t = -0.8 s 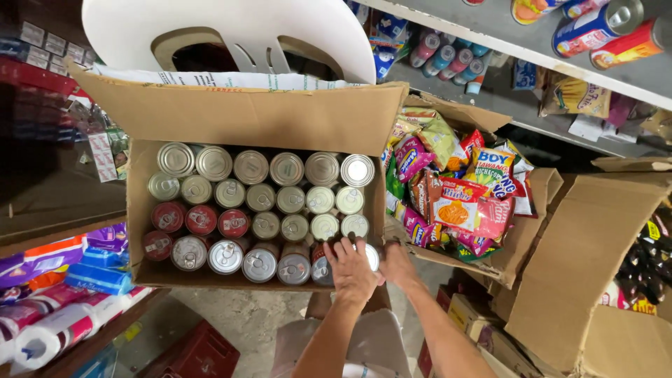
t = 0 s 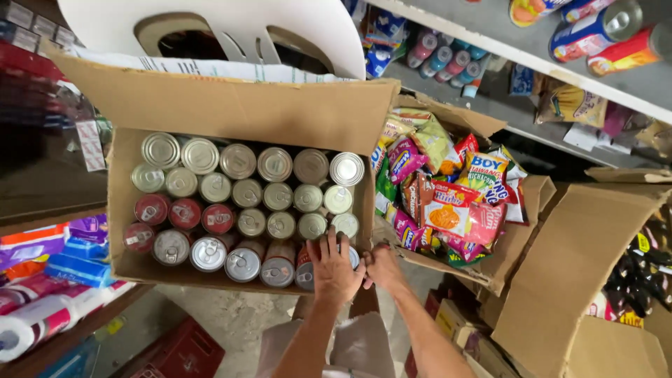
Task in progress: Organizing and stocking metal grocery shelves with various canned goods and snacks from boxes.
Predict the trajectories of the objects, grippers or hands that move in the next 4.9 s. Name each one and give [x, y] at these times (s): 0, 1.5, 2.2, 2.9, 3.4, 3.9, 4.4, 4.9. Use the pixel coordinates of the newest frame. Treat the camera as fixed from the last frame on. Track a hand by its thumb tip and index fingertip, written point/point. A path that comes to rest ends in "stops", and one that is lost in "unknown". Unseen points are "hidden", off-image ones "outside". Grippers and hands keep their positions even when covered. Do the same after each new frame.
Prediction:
red can with silver pull-tab lid: [351, 258] [343, 261] [347, 276] [345, 274] [343, 276] hidden hidden hidden
left hand: [361, 258]/[341, 233] [338, 266]/[322, 237] [327, 306]/[328, 250] [325, 302]/[324, 263] [332, 287]/[325, 244] [397, 255]/[392, 219] [459, 276]/[463, 245] [606, 332]/[617, 295]
right hand: [364, 252]/[364, 263] [344, 261]/[366, 247] [352, 274]/[365, 255] [347, 274]/[363, 263] [353, 250]/[378, 233] [404, 234]/[418, 212] [464, 256]/[469, 235] [579, 274]/[578, 249]

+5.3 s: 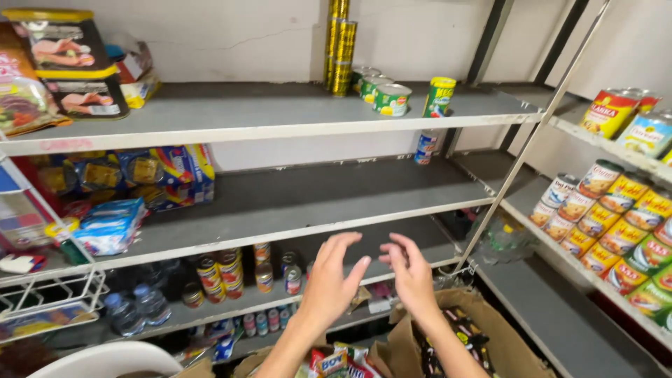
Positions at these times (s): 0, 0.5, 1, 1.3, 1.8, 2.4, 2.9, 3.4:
green Del Monte pineapple slices can: [392, 100] [392, 100] [401, 107] [395, 105] [396, 106] [410, 105] [390, 155] [313, 277]
left hand: [366, 261]/[357, 236] [427, 147]/[409, 116] [405, 121]/[393, 99] [402, 117]/[377, 101] [415, 120]/[382, 95] [419, 123]/[397, 84] [414, 172]/[380, 131] [336, 296]/[280, 263]
right hand: [393, 249]/[391, 237] [421, 147]/[422, 131] [417, 112]/[415, 98] [407, 105]/[416, 88] [423, 87]/[408, 103] [455, 106]/[432, 103] [432, 150]/[407, 140] [348, 261]/[332, 236]

